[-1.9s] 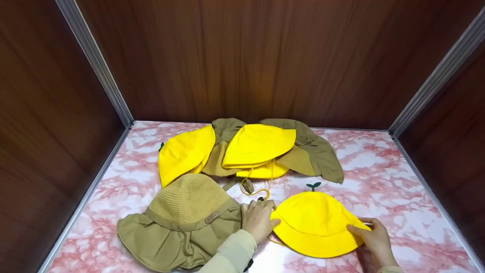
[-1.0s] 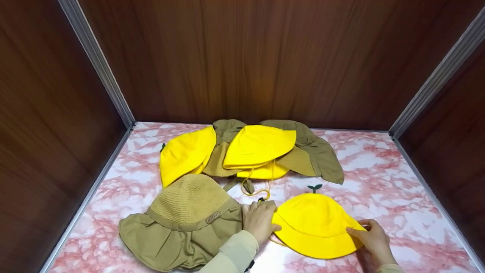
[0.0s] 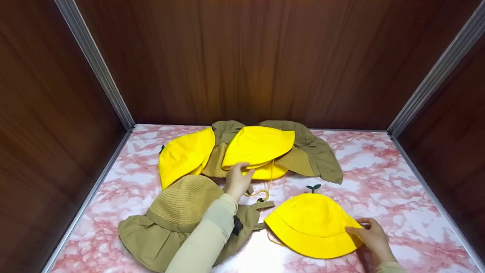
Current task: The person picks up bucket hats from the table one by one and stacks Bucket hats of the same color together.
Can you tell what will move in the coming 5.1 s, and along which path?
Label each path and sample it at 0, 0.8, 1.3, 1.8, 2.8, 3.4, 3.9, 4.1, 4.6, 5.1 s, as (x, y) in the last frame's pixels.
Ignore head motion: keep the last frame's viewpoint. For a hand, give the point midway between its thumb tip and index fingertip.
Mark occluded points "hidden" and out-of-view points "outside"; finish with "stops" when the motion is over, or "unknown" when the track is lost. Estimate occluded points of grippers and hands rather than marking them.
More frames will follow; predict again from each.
yellow bucket hat with green sprout: (258, 146) (258, 146) (258, 147) (253, 146) (292, 163) (312, 182) (316, 200) (320, 210) (321, 220) (322, 222)
left hand: (256, 166) (236, 162) (238, 163) (232, 155) (256, 160) (268, 179) (273, 193) (275, 199) (278, 205) (280, 207)
right hand: (353, 221) (354, 222) (354, 221) (353, 210) (328, 172) (344, 186) (359, 196) (368, 199) (369, 209) (365, 214)

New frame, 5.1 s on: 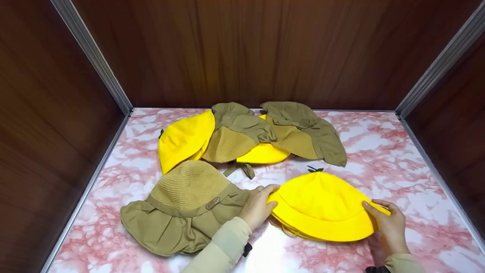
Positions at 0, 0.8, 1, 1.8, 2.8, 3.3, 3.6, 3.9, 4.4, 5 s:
yellow bucket hat with green sprout: (185, 140) (185, 140) (185, 140) (185, 140) (185, 139) (186, 138) (185, 137) (185, 130) (197, 124) (255, 132)
left hand: (282, 192) (282, 195) (283, 195) (266, 172) (171, 149) (177, 160) (179, 155) (176, 140) (195, 127) (243, 136)
right hand: (368, 197) (364, 201) (364, 201) (352, 193) (343, 199) (343, 200) (342, 199) (340, 199) (332, 191) (316, 179)

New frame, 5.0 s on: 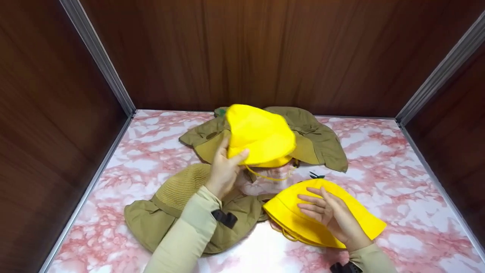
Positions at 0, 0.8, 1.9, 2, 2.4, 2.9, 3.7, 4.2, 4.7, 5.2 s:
yellow bucket hat with green sprout: (259, 136) (295, 178) (295, 174) (295, 174) (291, 177) (288, 181) (307, 191) (321, 199) (330, 210) (330, 211)
left hand: (247, 139) (268, 177) (269, 177) (268, 177) (267, 177) (266, 179) (266, 176) (271, 185) (282, 196) (285, 198)
right hand: (318, 184) (329, 178) (316, 189) (315, 189) (319, 189) (333, 184) (350, 192) (364, 197) (376, 209) (376, 211)

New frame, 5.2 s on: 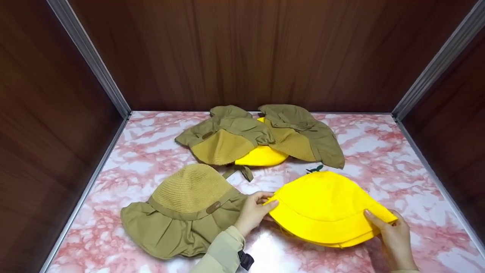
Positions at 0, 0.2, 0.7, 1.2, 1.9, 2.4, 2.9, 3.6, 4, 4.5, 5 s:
yellow bucket hat with green sprout: (327, 208) (323, 209) (319, 208) (318, 208) (314, 205) stops
left hand: (281, 196) (280, 195) (279, 193) (281, 193) (294, 199) (293, 203) unknown
right hand: (372, 207) (370, 208) (367, 207) (367, 207) (341, 200) (332, 203) stops

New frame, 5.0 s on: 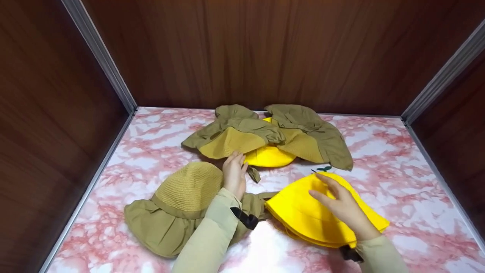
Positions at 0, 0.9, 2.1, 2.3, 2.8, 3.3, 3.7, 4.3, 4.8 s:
khaki bucket hat with woven crown: (232, 139) (255, 154) (259, 163) (259, 163) (266, 163) (277, 173) (283, 176) (290, 163) (294, 156)
left hand: (243, 150) (253, 150) (271, 163) (270, 166) (277, 171) (280, 182) (281, 189) (271, 182) (267, 176)
right hand: (317, 178) (305, 161) (288, 177) (294, 175) (297, 167) (306, 172) (309, 167) (317, 160) (319, 160)

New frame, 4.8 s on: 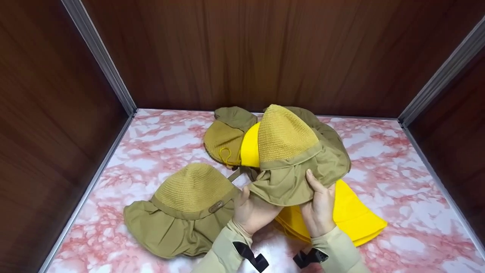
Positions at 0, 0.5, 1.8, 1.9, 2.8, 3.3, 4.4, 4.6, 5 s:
khaki bucket hat with woven crown: (293, 156) (287, 156) (289, 150) (287, 150) (275, 157) (268, 161) (255, 172) (246, 174) (216, 186)
left hand: (267, 176) (277, 169) (264, 169) (274, 175) (255, 179) (235, 176) (190, 169) (182, 170) (151, 170)
right hand: (317, 161) (308, 167) (316, 167) (314, 168) (328, 164) (327, 163) (316, 165) (307, 168) (277, 182)

